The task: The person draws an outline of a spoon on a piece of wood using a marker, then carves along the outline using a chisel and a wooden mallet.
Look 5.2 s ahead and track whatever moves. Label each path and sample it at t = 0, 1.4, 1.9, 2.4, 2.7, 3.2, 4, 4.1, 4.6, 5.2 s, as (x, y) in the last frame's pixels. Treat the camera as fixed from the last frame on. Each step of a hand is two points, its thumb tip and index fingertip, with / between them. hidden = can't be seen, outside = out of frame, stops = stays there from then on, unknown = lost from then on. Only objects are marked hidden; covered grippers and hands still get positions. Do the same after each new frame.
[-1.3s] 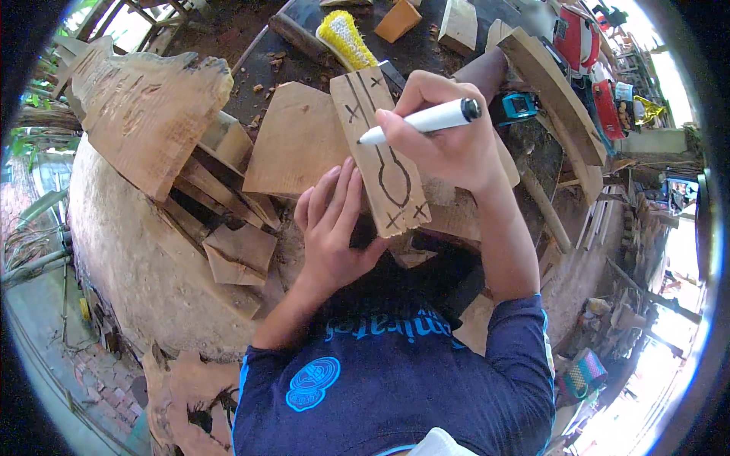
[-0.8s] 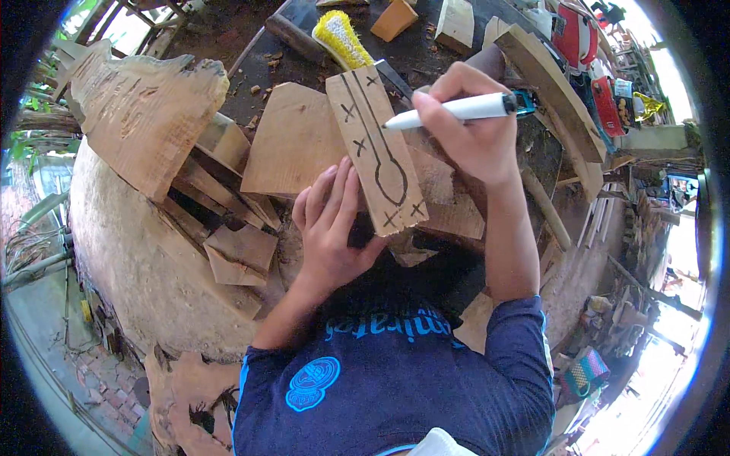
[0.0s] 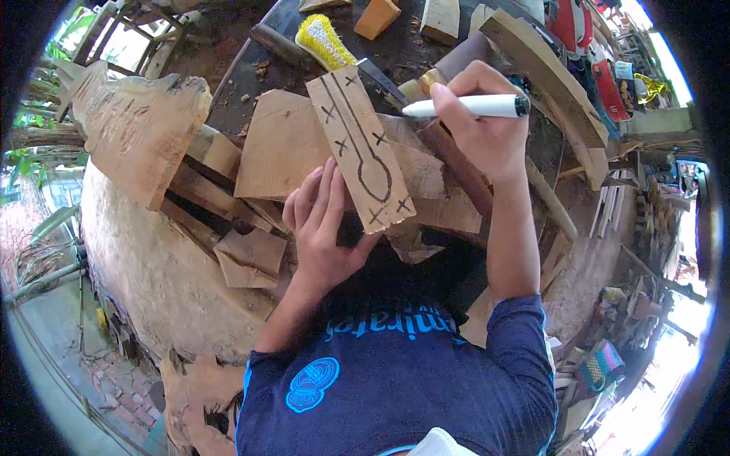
white marker: (468, 107) (548, 186) (539, 173) (528, 185) (531, 214) (418, 55) stops
black marker cap: hidden hidden (448, 129) (467, 170) (473, 201) (405, 82) stops
left hand: (379, 223)/(338, 169) (376, 61)/(361, 47) (450, 144)/(464, 122) (466, 178)/(485, 164) (469, 203)/(490, 190) (360, 50)/(321, 32) (345, 225)/(290, 158) (314, 223)/(266, 160) (368, 260)/(365, 247) (410, 260)/(407, 254)
right hand: (430, 92)/(447, 107) (566, 186)/(544, 174) (549, 169)/(535, 158) (525, 181)/(515, 173) (523, 209)/(512, 192) (516, 205)/(524, 188) (464, 201)/(486, 185) (475, 204)/(497, 189) (526, 253)/(534, 249) (534, 243)/(523, 241)

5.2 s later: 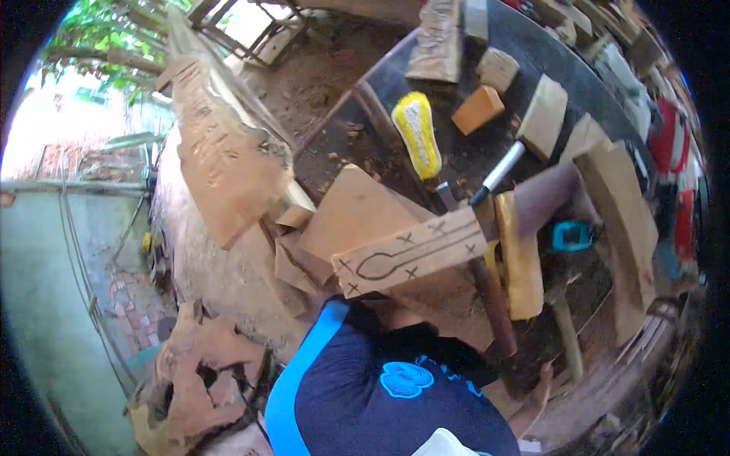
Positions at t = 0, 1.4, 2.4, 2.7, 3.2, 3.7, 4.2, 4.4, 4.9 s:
wood block with spoon outline: (411, 251) (409, 248) (365, 246) stops
chisel with dark wooden handle: (484, 276) (484, 276) (484, 276) (484, 276) (499, 296) (533, 313) (419, 284) (409, 288) (415, 308)
left hand: (437, 326)/(438, 318) (358, 268)/(339, 230) (294, 254)/(259, 230) (308, 266)/(278, 240) (344, 286)/(318, 262) (355, 303)/(338, 285) (443, 349)/(459, 331) (450, 343)/(469, 317) (459, 363)/(476, 339)
right hand: (549, 358)/(542, 351) (504, 319)/(527, 314) (391, 273)/(430, 238) (470, 302)/(517, 291) (528, 354)/(534, 345) (570, 387)/(572, 375) (544, 345)/(520, 335) (502, 372)/(503, 339) (497, 411)/(541, 346)

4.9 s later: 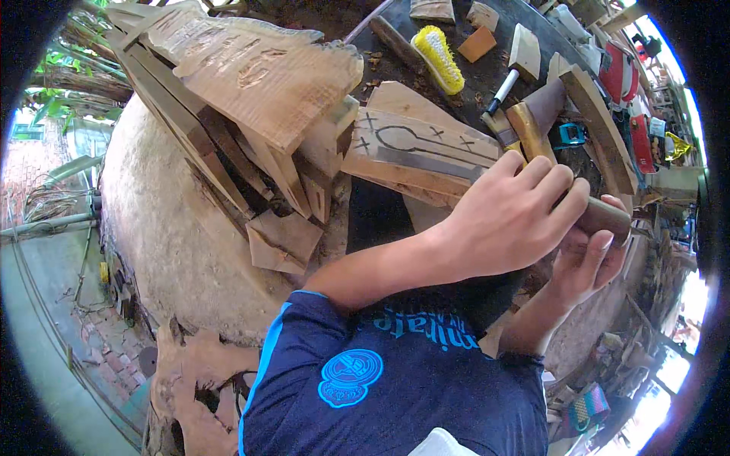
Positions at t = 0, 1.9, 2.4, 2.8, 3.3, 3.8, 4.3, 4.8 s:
chisel with dark wooden handle: (508, 186) (283, 202) (277, 197) (296, 164) (322, 74) (338, 52) (387, 22) (380, 34)
left hand: (559, 225)/(574, 186) (316, 103)/(316, 153) (313, 98)/(312, 145) (314, 1)/(347, 82) outside/(394, 51) outside/(421, 41) (478, 12)/(449, 38) (469, 20)/(443, 53)

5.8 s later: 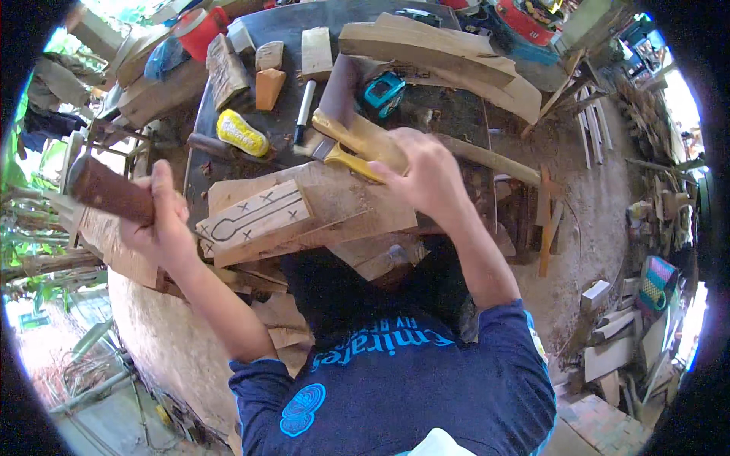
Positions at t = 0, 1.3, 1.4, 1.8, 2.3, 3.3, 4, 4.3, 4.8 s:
chisel with dark wooden handle: (143, 205) (294, 187) (290, 184) (278, 161) (264, 149) (262, 152) (253, 156) (255, 151) (256, 157)
pale wooden mallet: (365, 139) (438, 192) (442, 192) (466, 204) (479, 196) (458, 205) (470, 197) (482, 107) (391, 125)
left hand: (161, 161)/(167, 191) (316, 173)/(295, 163) (316, 168)/(293, 159) (298, 132)/(279, 133) (278, 117)/(265, 118) (273, 123)/(266, 123) (263, 128)/(261, 124) (269, 130)/(262, 125) (271, 144)/(267, 137)
right hand: (384, 157)/(395, 135) (452, 230)/(435, 190) (455, 239)/(445, 181) (468, 248)/(459, 173) (474, 235)/(475, 155) (450, 246)/(461, 160) (477, 252)/(481, 138) (501, 149)/(486, 82) (411, 177)/(381, 117)

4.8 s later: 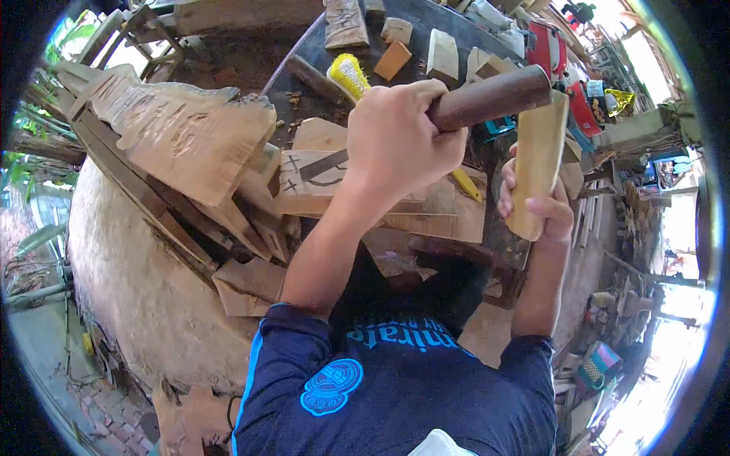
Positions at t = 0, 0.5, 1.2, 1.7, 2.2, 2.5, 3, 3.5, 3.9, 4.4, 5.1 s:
chisel with dark wooden handle: (422, 121) (423, 113) (426, 122) (423, 121) (424, 117) (420, 126) (418, 108) (435, 119) (365, 140) (320, 243) (323, 233)
pale wooden mallet: (538, 163) (640, 174) (653, 208) (651, 219) (666, 198) (626, 144) (480, 244) (469, 228) (470, 226) (472, 223) (472, 210)
left hand: (452, 120)/(444, 110) (461, 106)/(447, 97) (469, 109)/(456, 105) (464, 111)/(451, 105) (464, 113)/(449, 103) (459, 116)/(447, 106) (449, 100)/(437, 96) (470, 119)/(463, 106) (402, 146)/(381, 138) (327, 242)/(331, 229) (334, 230)/(338, 219)
right hand: (536, 206)/(510, 147) (623, 164)/(640, 143) (637, 187)/(651, 176) (630, 196)/(654, 179) (641, 156)/(646, 146) (604, 149)/(609, 133) (469, 251)/(492, 234) (463, 240)/(489, 219) (466, 240)/(493, 218) (465, 241)/(489, 219) (466, 229)/(489, 210)

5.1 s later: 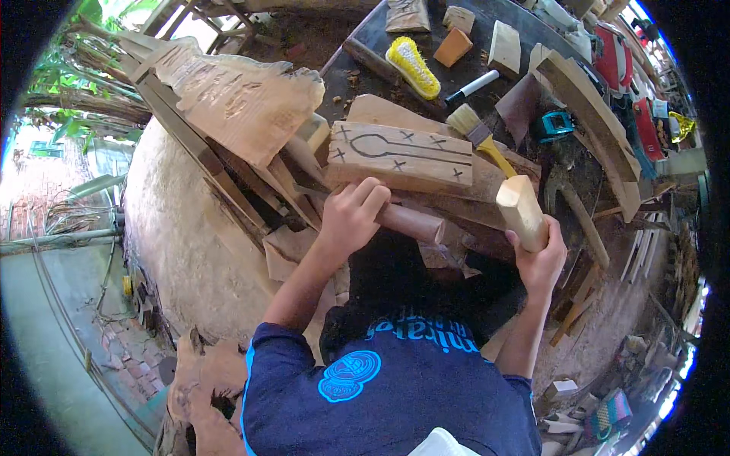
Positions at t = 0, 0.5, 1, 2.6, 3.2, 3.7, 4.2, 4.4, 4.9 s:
chisel with dark wooden handle: (367, 209) (395, 214) (506, 158) (473, 107) (470, 109) (468, 106) (471, 103) (462, 99) (462, 106)
pale wooden mallet: (522, 213) (520, 210) (536, 237) (651, 106) (639, 115) (661, 160) (665, 158) (640, 111) (589, 103)
left hand: (380, 208)/(384, 196) (409, 222)/(413, 202) (544, 183)/(537, 154) (512, 109)/(499, 91) (506, 114)/(498, 102) (505, 106)/(496, 99) (507, 100)/(494, 93) (501, 97)/(488, 87) (498, 109)/(489, 100)
right hand: (513, 232)/(539, 216) (513, 227)/(538, 212) (515, 226)/(538, 211) (662, 156)/(671, 140) (640, 158)/(651, 137) (615, 150)/(621, 130) (615, 145)/(625, 123) (607, 157)/(616, 132) (599, 149)/(609, 124)

